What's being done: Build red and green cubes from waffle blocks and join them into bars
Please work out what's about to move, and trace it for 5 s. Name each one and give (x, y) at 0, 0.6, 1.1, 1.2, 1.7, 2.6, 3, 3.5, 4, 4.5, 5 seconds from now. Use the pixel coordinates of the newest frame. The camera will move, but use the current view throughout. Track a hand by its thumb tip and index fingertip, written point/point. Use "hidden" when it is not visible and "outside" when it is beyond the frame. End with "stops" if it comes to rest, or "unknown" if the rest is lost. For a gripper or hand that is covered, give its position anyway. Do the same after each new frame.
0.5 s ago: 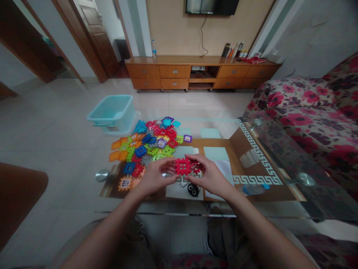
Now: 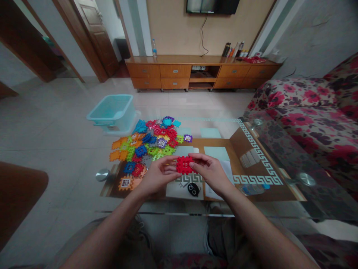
red grid waffle block pair: (185, 165) (185, 166) (185, 166) (184, 166) (183, 172) (183, 179) stops
left hand: (182, 176)/(179, 159) (182, 176)/(179, 158) (182, 177)/(179, 159) (183, 178)/(179, 159) (181, 182)/(180, 167) (177, 187)/(179, 176) (178, 186)/(180, 176) (177, 186)/(180, 176) (178, 186)/(180, 176) (177, 188)/(179, 176) (178, 185)/(179, 168)
right hand: (189, 164)/(188, 156) (189, 164)/(188, 156) (188, 166)/(187, 157) (188, 166)/(187, 157) (187, 181)/(184, 165) (188, 187)/(184, 174) (188, 187)/(185, 177) (188, 186)/(186, 176) (194, 180)/(190, 168) (195, 171)/(195, 160) (192, 170)/(191, 153)

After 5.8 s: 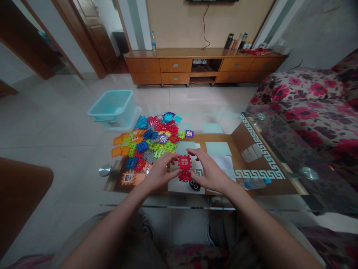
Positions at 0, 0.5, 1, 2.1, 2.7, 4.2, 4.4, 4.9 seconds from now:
red grid waffle block pair: (185, 176) (185, 176) (185, 176) (184, 175) (184, 174) (185, 172) (185, 167) (182, 170)
red window waffle block pair: (185, 162) (185, 162) (186, 171) (184, 173) (184, 172) (185, 171) (185, 164) (181, 168)
left hand: (180, 170)/(181, 157) (181, 170)/(182, 156) (179, 181)/(182, 163) (180, 184)/(183, 169) (180, 183)/(184, 169) (183, 182)/(182, 167) (178, 160)/(182, 161) (177, 168)/(187, 167)
right hand: (192, 171)/(186, 151) (189, 170)/(185, 154) (189, 178)/(186, 166) (188, 182)/(185, 169) (188, 183)/(184, 169) (190, 180)/(188, 171) (189, 175)/(185, 162) (188, 178)/(180, 163)

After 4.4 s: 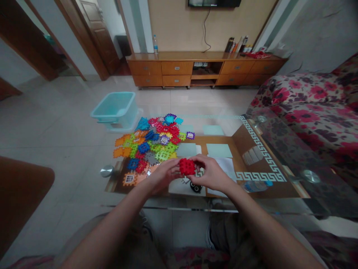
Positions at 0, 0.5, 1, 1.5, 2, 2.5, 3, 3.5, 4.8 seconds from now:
red window waffle block pair: (187, 165) (183, 169) (185, 171) (185, 172) (184, 172) (185, 172) (187, 172) (186, 169) (182, 166)
left hand: (180, 161)/(184, 162) (179, 169)/(189, 168) (184, 174)/(191, 174) (188, 177)/(191, 172) (188, 178)/(189, 173) (187, 176)/(192, 173) (187, 176)/(192, 173) (188, 171)/(191, 166) (187, 171)/(186, 166)
right hand: (191, 177)/(187, 164) (190, 180)/(182, 164) (194, 180)/(183, 165) (192, 181)/(182, 164) (186, 183)/(180, 165) (186, 184)/(181, 162) (189, 182)/(184, 166) (190, 177)/(183, 163) (190, 174)/(187, 160)

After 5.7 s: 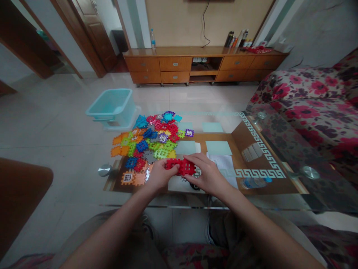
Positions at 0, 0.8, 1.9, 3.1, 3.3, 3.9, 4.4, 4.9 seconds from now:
red window waffle block pair: (177, 165) (174, 162) (179, 165) (193, 154) (202, 154) stops
left hand: (182, 166)/(180, 166) (177, 161)/(175, 160) (184, 168)/(182, 166) (188, 167)/(180, 151) (189, 172)/(188, 164) (195, 180)/(195, 170) (188, 181)/(187, 170) (181, 178)/(182, 170)
right hand: (186, 174)/(181, 158) (193, 175)/(194, 166) (186, 162)/(186, 163) (199, 162)/(197, 151) (207, 159)/(206, 151) (203, 164)/(200, 157) (192, 180)/(186, 167) (194, 179)/(187, 167)

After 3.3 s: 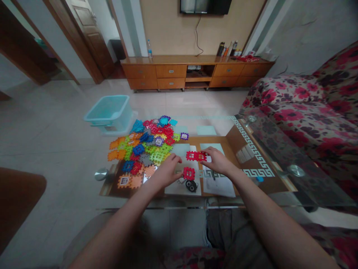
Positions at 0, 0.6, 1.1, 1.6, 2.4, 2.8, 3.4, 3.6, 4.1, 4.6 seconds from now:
left hand: (184, 173)/(183, 165) (190, 181)/(190, 171) (184, 182)/(182, 172) (177, 180)/(178, 172) (180, 177)/(180, 171) (180, 178)/(181, 171) (180, 178)/(183, 171) (180, 178)/(183, 172) (180, 179)/(181, 169) (180, 179)/(182, 165)
right hand: (201, 161)/(200, 153) (197, 165)/(195, 159) (187, 181)/(182, 169) (189, 180)/(182, 168) (189, 177)/(187, 169) (186, 178)/(184, 170) (184, 178)/(183, 172) (183, 178)/(182, 172) (183, 179)/(182, 171) (184, 177)/(184, 169)

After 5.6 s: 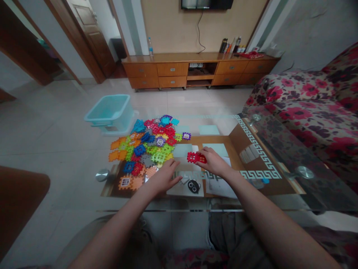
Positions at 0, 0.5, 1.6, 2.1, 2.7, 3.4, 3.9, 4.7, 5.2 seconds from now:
red grid waffle block pair: (196, 157) (196, 158) (186, 175) stops
red window waffle block pair: (197, 159) (197, 159) (186, 177) stops
single red waffle block: (138, 169) (138, 169) (138, 169) (138, 169) (136, 165) (134, 162) (137, 157) (139, 151) (162, 154)
left hand: (182, 177)/(182, 165) (181, 177)/(182, 164) (178, 183)/(179, 173) (178, 182)/(179, 173) (143, 156)/(142, 151) (138, 169)/(138, 159) (140, 162)/(144, 154) (136, 151)/(140, 152) (158, 156)/(161, 153)
right hand: (196, 162)/(197, 156) (200, 164)/(196, 150) (191, 183)/(184, 171) (192, 184)/(183, 170) (189, 168)/(186, 159) (192, 166)/(189, 157) (193, 167)/(190, 158) (195, 167)/(190, 158) (185, 159)/(183, 159)

